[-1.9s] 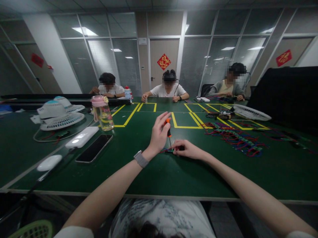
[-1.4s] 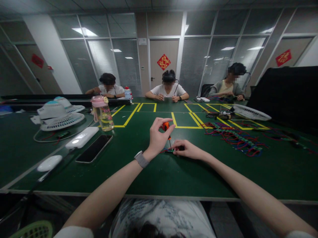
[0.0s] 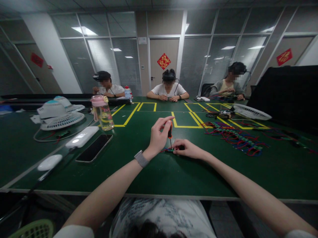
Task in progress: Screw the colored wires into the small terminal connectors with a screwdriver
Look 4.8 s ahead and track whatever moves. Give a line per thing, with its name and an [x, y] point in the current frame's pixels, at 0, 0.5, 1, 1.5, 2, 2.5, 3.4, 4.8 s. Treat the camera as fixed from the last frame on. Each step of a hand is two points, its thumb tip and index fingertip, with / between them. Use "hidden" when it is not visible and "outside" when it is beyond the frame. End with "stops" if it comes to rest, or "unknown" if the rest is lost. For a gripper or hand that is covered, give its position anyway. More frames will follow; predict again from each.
left hand: [170, 121]/[174, 118] [172, 123]/[174, 121] [171, 124]/[174, 117] [168, 122]/[172, 113] [168, 122]/[173, 114] [172, 124]/[173, 119] [167, 123]/[169, 112] [170, 124]/[167, 116]
right hand: [173, 153]/[169, 150] [173, 153]/[169, 150] [173, 153]/[169, 150] [173, 153]/[169, 150] [173, 153]/[169, 150] [173, 152]/[169, 150] [173, 153]/[169, 150] [179, 149]/[171, 153]

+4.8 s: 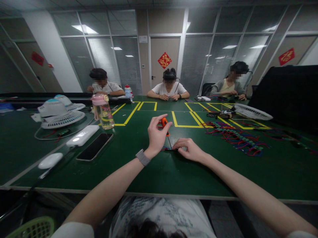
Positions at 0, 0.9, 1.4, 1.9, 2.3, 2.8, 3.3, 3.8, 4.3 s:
orange-handled screwdriver: [166, 128] [167, 128] [167, 142] [169, 144] [166, 142] [160, 126] [158, 121] stops
small terminal connector with colored wires: [172, 149] [173, 149] [176, 148] [177, 147] [173, 147] [173, 146] [171, 147] [171, 147] [204, 165]
left hand: [170, 123]/[167, 116] [178, 128]/[176, 129] [169, 151]/[170, 148] [170, 151]/[170, 149] [168, 150]/[169, 144] [166, 126]/[166, 127] [165, 120]/[164, 122] stops
right hand: [180, 149]/[172, 152] [179, 149]/[172, 151] [173, 150]/[171, 152] [174, 150]/[173, 152] [179, 146]/[177, 148] [178, 144]/[178, 146] [171, 144]/[171, 145] [170, 146]/[171, 146] [208, 167]/[209, 169]

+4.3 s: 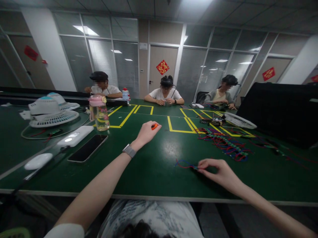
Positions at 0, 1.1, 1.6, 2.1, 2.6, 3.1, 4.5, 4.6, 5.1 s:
small terminal connector with colored wires: [195, 169] [256, 172] stops
right hand: [199, 170]/[200, 172] [262, 176]/[265, 178] [261, 175]/[263, 178] [259, 173]/[262, 179] [257, 171]/[261, 178] [259, 176]/[262, 178] [266, 178]/[266, 176] [268, 178]/[268, 176] [266, 178]/[265, 178]

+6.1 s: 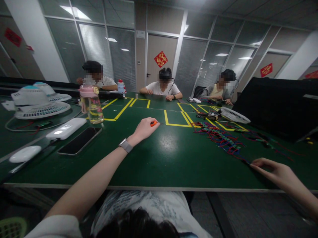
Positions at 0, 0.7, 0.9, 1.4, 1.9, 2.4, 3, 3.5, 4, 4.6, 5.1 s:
small terminal connector with colored wires: [246, 163] [247, 163] [247, 162] [247, 162] [248, 160] [251, 161] [250, 160] [250, 160] [251, 161] [259, 160] [255, 159]
right hand: [252, 166]/[253, 168] [250, 164]/[253, 166] [249, 164]/[251, 164] [250, 163]/[248, 162] [253, 162]/[250, 160] [253, 162]/[252, 161] [252, 161]/[251, 161] [257, 165]/[252, 162] [258, 163]/[253, 162] [267, 168]/[260, 163] unknown

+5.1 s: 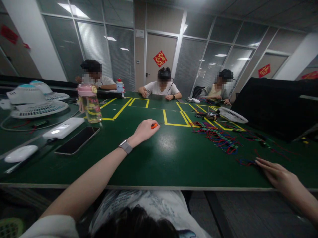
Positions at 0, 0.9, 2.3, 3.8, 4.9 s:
small terminal connector with colored wires: [252, 158] [245, 157] [235, 152] hidden hidden

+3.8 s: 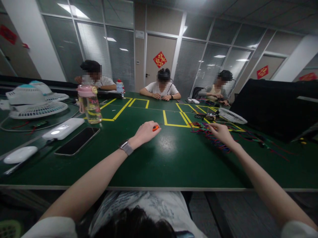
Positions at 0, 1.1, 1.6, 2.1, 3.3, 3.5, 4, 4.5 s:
small terminal connector with colored wires: hidden hidden hidden [200, 122] [181, 121] [175, 125] [164, 135] [162, 138]
right hand: [210, 127]/[206, 126] [202, 125]/[198, 124] unknown

